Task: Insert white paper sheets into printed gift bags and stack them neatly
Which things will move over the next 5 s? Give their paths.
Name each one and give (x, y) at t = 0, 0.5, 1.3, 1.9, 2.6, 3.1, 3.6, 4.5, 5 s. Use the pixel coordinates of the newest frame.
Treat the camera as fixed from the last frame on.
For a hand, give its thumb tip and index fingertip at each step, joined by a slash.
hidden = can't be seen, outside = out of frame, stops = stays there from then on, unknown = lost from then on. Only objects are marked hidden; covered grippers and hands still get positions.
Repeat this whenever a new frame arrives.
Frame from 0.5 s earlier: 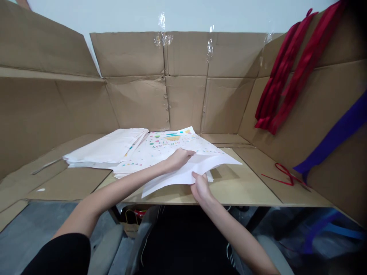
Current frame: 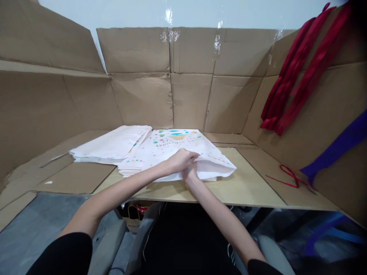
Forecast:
printed birthday gift bag: (182, 149) (181, 149) (178, 149) (176, 149) (175, 150) (174, 150) (172, 149) (175, 149) (170, 148)
left hand: (194, 158)/(200, 160) (187, 156)/(193, 155) (182, 160)/(187, 161) (169, 167)/(182, 155) (134, 164)/(134, 155) (130, 163)/(132, 157) (126, 165)/(128, 167) (131, 164)/(134, 164) (125, 162)/(128, 162)

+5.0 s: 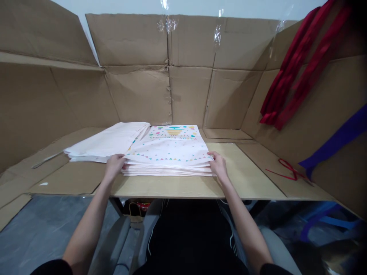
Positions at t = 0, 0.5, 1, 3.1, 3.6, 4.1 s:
left hand: (125, 160)/(128, 159) (124, 160)/(128, 153) (124, 161)/(126, 151) unknown
right hand: (213, 163)/(207, 154) (212, 163)/(207, 154) (210, 164)/(206, 154) (208, 155)/(206, 157) (205, 149)/(202, 146) (208, 149)/(202, 149)

